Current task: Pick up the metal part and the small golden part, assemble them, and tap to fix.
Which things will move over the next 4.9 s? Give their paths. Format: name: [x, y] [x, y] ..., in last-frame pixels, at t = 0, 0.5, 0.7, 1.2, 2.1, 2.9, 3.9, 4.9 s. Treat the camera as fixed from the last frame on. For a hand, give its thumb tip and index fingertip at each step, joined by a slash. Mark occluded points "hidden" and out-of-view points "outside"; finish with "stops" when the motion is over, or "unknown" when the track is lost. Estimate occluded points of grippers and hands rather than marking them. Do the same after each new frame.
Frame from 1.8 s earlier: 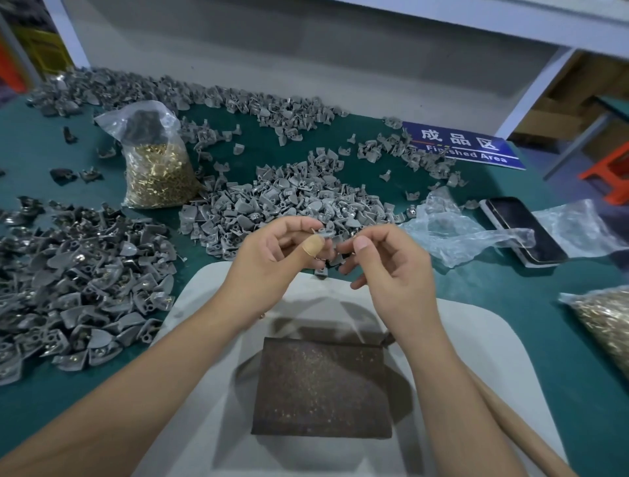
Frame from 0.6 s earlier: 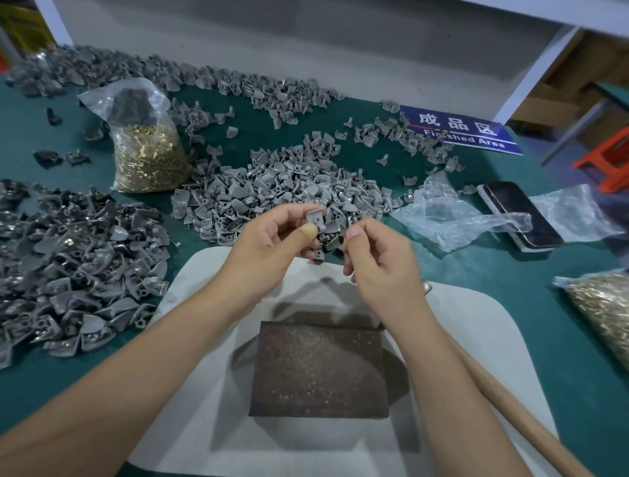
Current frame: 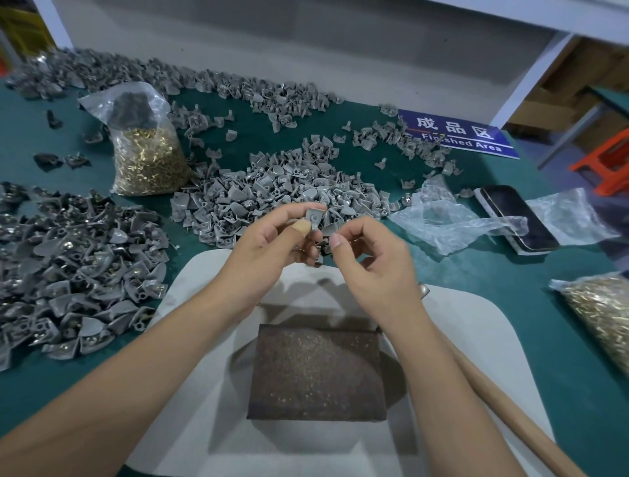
small grey metal part: [313, 218] [312, 222] [314, 228] [324, 233] [324, 234] [327, 235] [329, 233] [326, 241]
left hand: [306, 225]/[326, 208] [317, 231]/[329, 206] [319, 233]/[326, 205] [316, 231]/[326, 222] [319, 238]/[324, 218] [315, 234]/[325, 222] [315, 235]/[321, 227] [320, 242]/[326, 229]
right hand: [335, 234]/[335, 242] [348, 232]/[345, 253] [352, 224]/[344, 251] [340, 241]/[335, 231] [338, 236]/[333, 237] [343, 229]/[345, 232] [357, 225]/[356, 213] [338, 239]/[336, 239]

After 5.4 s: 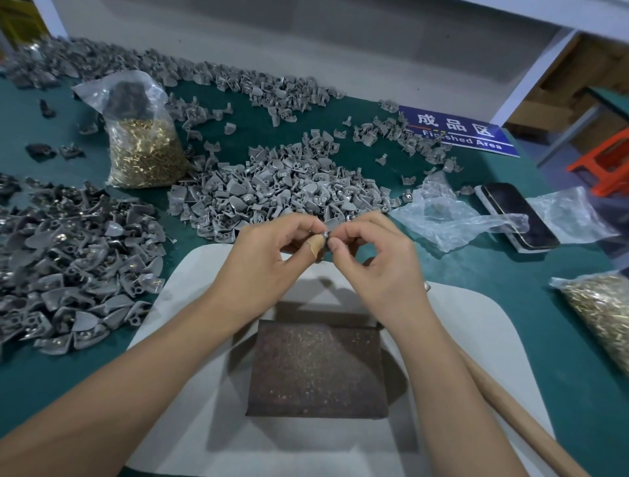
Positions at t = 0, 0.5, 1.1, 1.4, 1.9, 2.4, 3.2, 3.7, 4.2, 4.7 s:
wooden-handled hammer: [478, 375] [478, 375] [478, 375] [457, 350] [448, 367] [392, 391] [390, 379] [396, 385] [401, 363] [398, 369]
small grey metal part: [325, 237] [327, 228] [333, 241] [322, 342] [318, 346] stops
small golden rivet: [327, 235] [329, 225] [334, 238] [322, 341] [318, 346] stops
left hand: [321, 240]/[328, 233] [321, 226]/[333, 221] [325, 244]/[326, 237] [310, 341]/[312, 337] [307, 346]/[306, 336] [303, 347]/[307, 342] [305, 347]/[308, 342] [307, 339]/[305, 332] [309, 342]/[307, 339] [303, 341]/[306, 335]
right hand: [334, 243]/[331, 241] [337, 232]/[332, 230] [346, 244]/[341, 236] [430, 337]/[439, 316] [434, 343]/[416, 339] [381, 368]/[377, 381] [379, 366]/[386, 398] [391, 386]/[377, 381] [397, 368]/[385, 371] [394, 379]/[390, 394]

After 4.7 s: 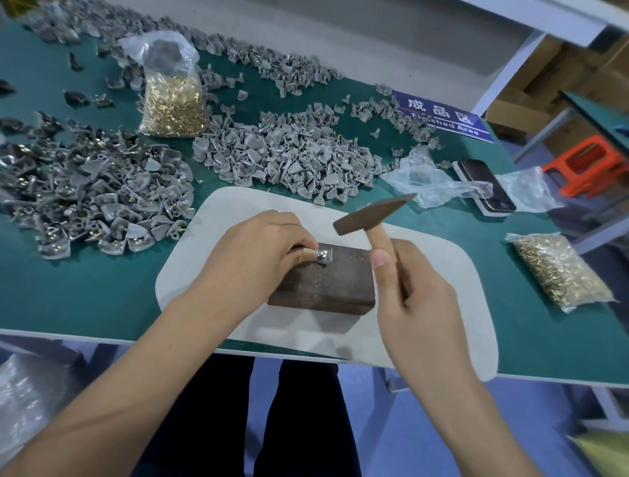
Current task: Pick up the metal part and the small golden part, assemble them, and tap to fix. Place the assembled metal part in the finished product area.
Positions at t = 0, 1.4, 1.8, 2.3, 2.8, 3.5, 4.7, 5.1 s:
wooden-handled hammer: [385, 252] [363, 180] stops
small grey metal part: [323, 256] [325, 250] [228, 208] [132, 176] hidden hidden hidden hidden
small grey metal part: hidden hidden hidden hidden hidden hidden [316, 167] [286, 152]
left hand: [314, 249]/[315, 247] [309, 246]/[317, 241] [225, 212]/[224, 205] [119, 173]/[120, 181] [150, 123]/[172, 145] [306, 191]/[309, 184] [328, 168]/[323, 166] [286, 151]/[291, 144]
right hand: [383, 255]/[378, 275] [329, 253]/[331, 235] [240, 209]/[231, 204] [164, 163]/[159, 165] [236, 141]/[230, 146] [328, 173]/[323, 174] [346, 166]/[338, 169] [287, 217]/[276, 210]

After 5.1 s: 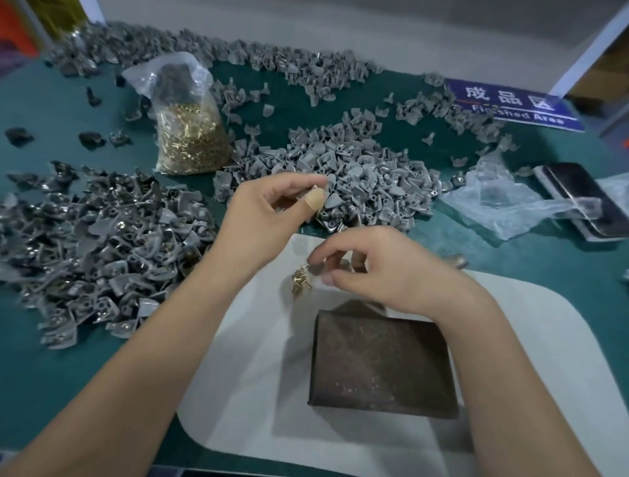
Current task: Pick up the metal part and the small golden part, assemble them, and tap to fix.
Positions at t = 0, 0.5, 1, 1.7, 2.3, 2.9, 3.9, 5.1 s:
small grey metal part: [320, 191] [300, 192] [314, 191] [320, 206] [318, 203] [330, 204] [342, 212] [345, 213]
small golden rivet: hidden hidden hidden [303, 281] [303, 283] [355, 200] [345, 212] [348, 220]
left hand: [320, 191]/[326, 179] [311, 179]/[308, 194] [303, 191]/[310, 185] [320, 195]/[321, 194] [314, 193]/[319, 196] [326, 199]/[325, 193] [339, 217]/[341, 208] [341, 219]/[342, 212]
right hand: [325, 272]/[311, 265] [312, 269]/[297, 267] [316, 274]/[303, 273] [307, 288]/[305, 275] [311, 276]/[305, 276] [365, 203]/[360, 192] [352, 214]/[346, 209] [353, 219]/[349, 219]

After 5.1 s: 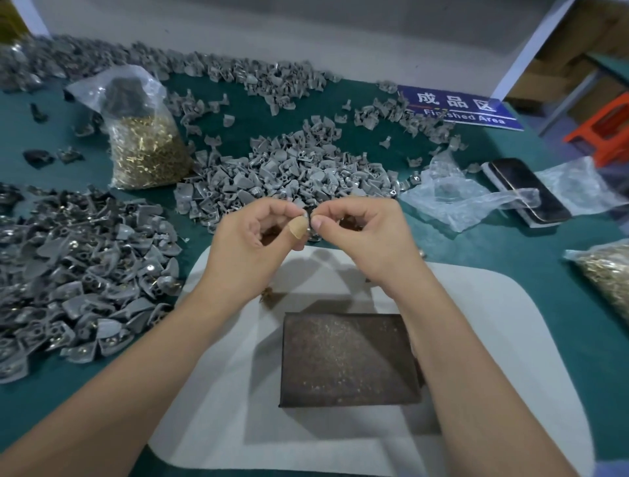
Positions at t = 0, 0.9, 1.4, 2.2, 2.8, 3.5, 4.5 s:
wooden-handled hammer: [422, 255] [422, 255] [422, 255] [421, 267] [401, 201] [403, 247] [400, 252]
dark rectangular metal block: [349, 359] [349, 359] [349, 359] [357, 303] [340, 273] stops
small grey metal part: [308, 216] [312, 212] [349, 288] [355, 290] [345, 247] [341, 255] [341, 255]
small golden rivet: [311, 222] [313, 211] [350, 288] [355, 290] [345, 247] [341, 254] [341, 254]
left hand: [303, 222]/[304, 215] [307, 215]/[308, 206] [342, 285]/[340, 278] [337, 290]/[343, 285] [340, 246]/[337, 244] [333, 251]/[334, 247] [329, 251]/[330, 249]
right hand: [316, 222]/[312, 222] [322, 215]/[318, 210] [385, 262]/[377, 261] [426, 273]/[428, 269] [410, 200]/[403, 211] [413, 249]/[395, 242] [410, 252]/[392, 238]

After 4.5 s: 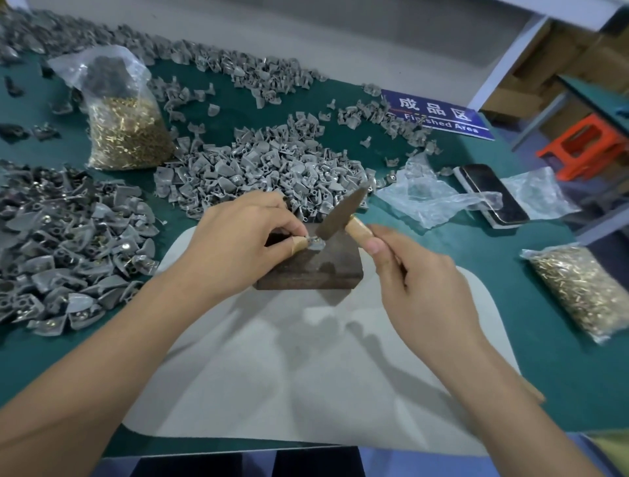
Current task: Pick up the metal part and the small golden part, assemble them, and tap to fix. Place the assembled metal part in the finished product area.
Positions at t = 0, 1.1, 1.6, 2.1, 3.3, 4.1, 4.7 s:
wooden-handled hammer: [370, 241] [363, 238] [370, 236] [379, 230] [457, 354] [419, 299] [419, 299]
small grey metal part: [316, 243] [317, 242] [317, 242] [316, 241] [310, 229] [71, 232] hidden
left hand: [304, 238]/[305, 237] [305, 237]/[304, 236] [306, 238]/[305, 238] [305, 236]/[303, 236] [295, 232]/[296, 233] [75, 237]/[70, 232] [242, 287]/[242, 250]
right hand: [377, 239]/[363, 228] [377, 233]/[360, 222] [382, 240]/[365, 228] [392, 232]/[379, 224] [394, 279]/[387, 264] [225, 207]/[215, 199] [264, 221]/[255, 217]

